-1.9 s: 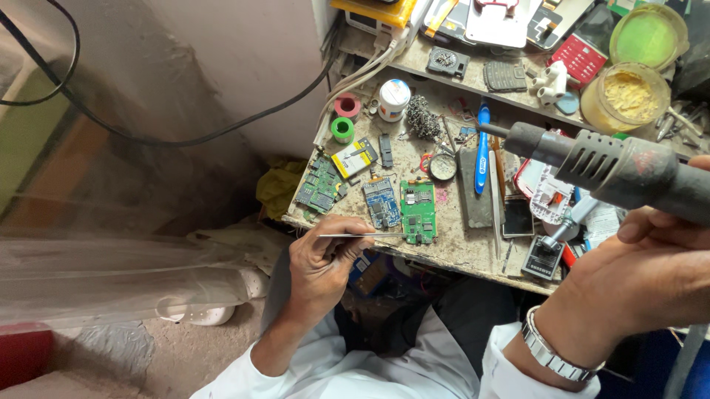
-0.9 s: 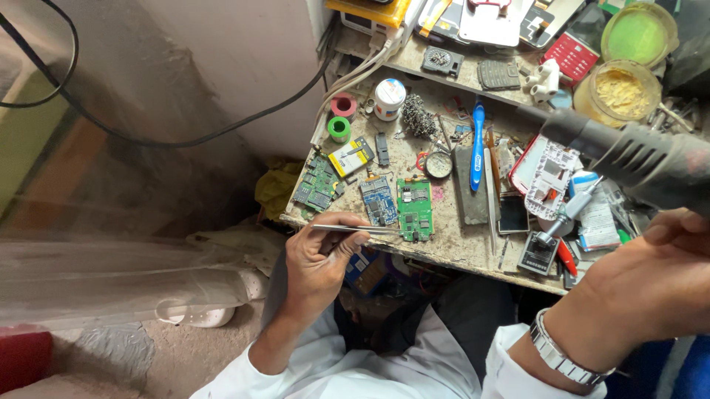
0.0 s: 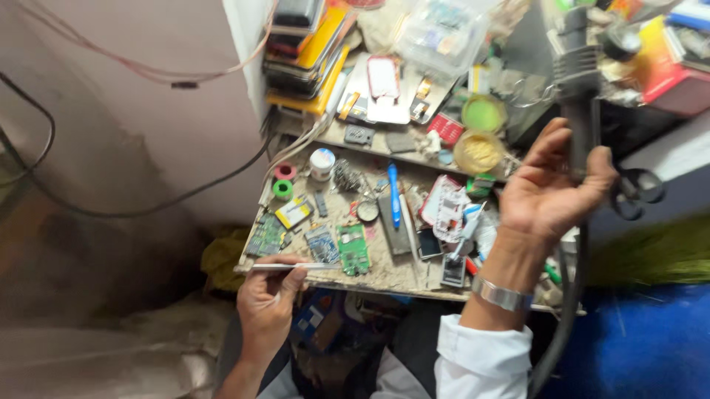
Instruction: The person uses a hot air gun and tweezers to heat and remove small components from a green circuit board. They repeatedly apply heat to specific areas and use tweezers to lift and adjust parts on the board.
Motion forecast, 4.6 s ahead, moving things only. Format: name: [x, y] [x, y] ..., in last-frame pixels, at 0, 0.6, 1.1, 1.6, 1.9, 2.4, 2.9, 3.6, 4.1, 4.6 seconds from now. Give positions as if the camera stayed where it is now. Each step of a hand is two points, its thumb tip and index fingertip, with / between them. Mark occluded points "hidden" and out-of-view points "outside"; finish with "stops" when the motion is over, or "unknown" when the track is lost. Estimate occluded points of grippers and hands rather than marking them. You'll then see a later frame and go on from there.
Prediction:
dark grey hot air gun: [578, 94] [528, 68] [528, 91] [528, 91] [528, 91] [528, 91] hidden hidden hidden hidden
metal tweezers: [295, 266] [285, 294] [277, 305] [276, 311] [293, 314] [390, 313] [413, 268] stops
left hand: [302, 269]/[297, 262] [287, 300]/[280, 287] [279, 312]/[271, 298] [283, 314]/[274, 300] [298, 316]/[300, 304] [359, 324]/[351, 302] [314, 269]/[315, 250] stops
right hand: [607, 149]/[576, 125] [554, 101]/[524, 90] [608, 155]/[630, 142] [586, 159]/[610, 133] [560, 191]/[582, 165] [408, 304]/[395, 299] [396, 273]/[408, 260] [391, 276]/[402, 263] stops

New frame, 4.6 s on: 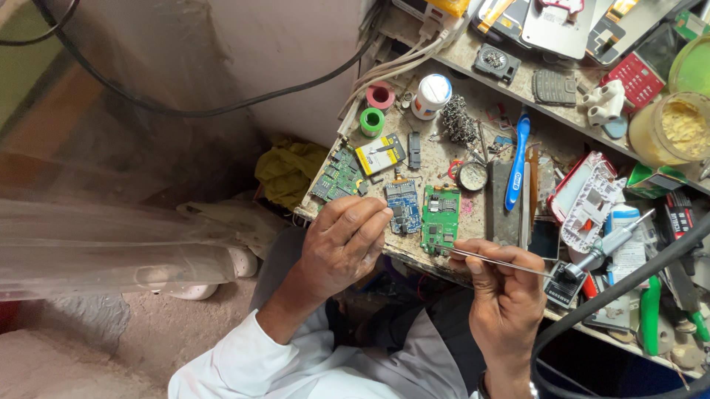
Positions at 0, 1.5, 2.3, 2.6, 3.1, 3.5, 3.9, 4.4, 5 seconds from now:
metal tweezers: [500, 262] [501, 262] [501, 260] [500, 260] [501, 260] [504, 260] [503, 259] [511, 272] [496, 263]
right hand: [471, 260]/[490, 251] [474, 260]/[493, 251] [473, 259]/[492, 250] [473, 258]/[491, 250] [473, 259]/[492, 250] [476, 261]/[496, 249] [478, 260]/[498, 249] [473, 263]/[504, 256] [463, 258]/[489, 250]

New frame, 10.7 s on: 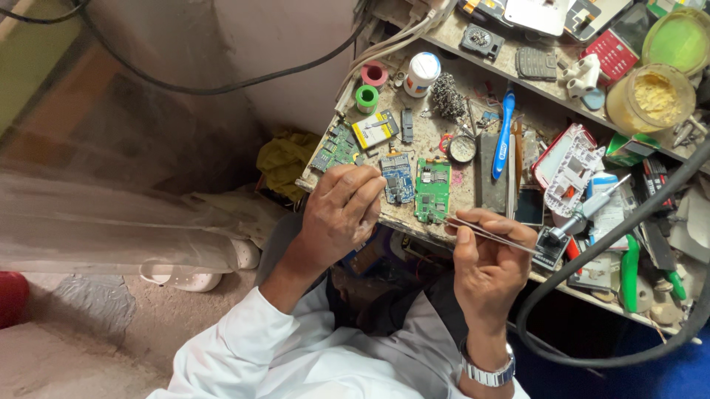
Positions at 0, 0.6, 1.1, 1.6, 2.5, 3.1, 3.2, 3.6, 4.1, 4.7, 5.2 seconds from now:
metal tweezers: [493, 236] [481, 241] stops
right hand: [463, 232]/[490, 223] [455, 238]/[484, 229] [454, 243]/[483, 234] stops

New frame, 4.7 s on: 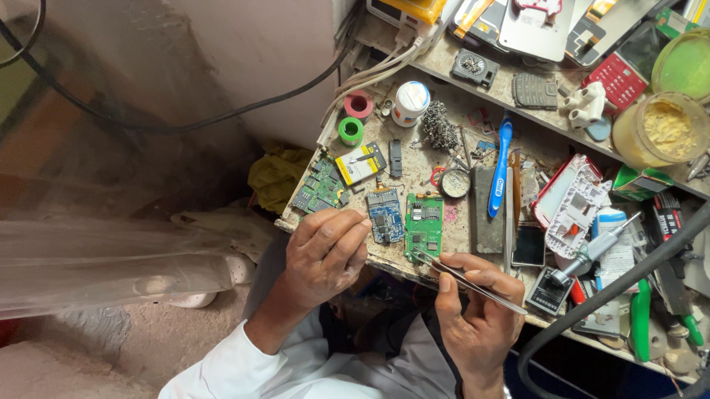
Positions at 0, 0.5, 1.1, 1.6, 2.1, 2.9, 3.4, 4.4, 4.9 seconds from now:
metal tweezers: [474, 285] [474, 284] [469, 311] [382, 354] [290, 321] [289, 310] [288, 291] stops
left hand: [365, 232]/[369, 222] [365, 230]/[369, 220] [375, 268]/[373, 252] [369, 370]/[380, 344] [307, 330]/[312, 325] [302, 319]/[306, 310] [327, 278]/[325, 274] [315, 287]/[319, 281] [320, 279]/[325, 271]
right hand: [444, 279]/[475, 272] [445, 279]/[476, 271] [445, 309]/[477, 302] [385, 362]/[398, 341] outside/[708, 357] [689, 331]/[692, 333] outside outside outside

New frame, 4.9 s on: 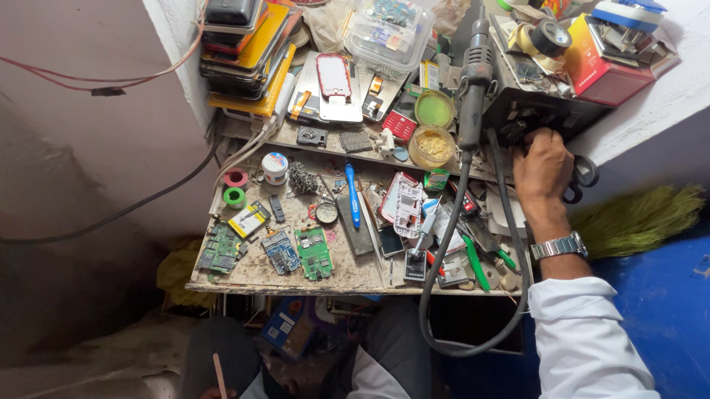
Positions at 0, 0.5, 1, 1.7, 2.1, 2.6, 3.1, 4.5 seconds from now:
dark grey hot air gun: [477, 75] [477, 75] [410, 254] [422, 297] [398, 273] [366, 250] [356, 249] [353, 248]
metal tweezers: [220, 377] [226, 387] [368, 327] hidden hidden outside stops
left hand: [252, 344]/[256, 337] [245, 378]/[255, 360] [390, 341]/[393, 308] [433, 360]/[442, 337] [259, 360]/[282, 355] [196, 378]/[240, 378] [198, 378]/[239, 377] [200, 383]/[238, 383]
right hand: [508, 141]/[528, 128] [464, 115]/[487, 106] [425, 311]/[452, 285] [436, 316]/[459, 300] [408, 274]/[428, 259] [378, 256]/[398, 246] [372, 249]/[393, 243] [373, 240]/[392, 243]

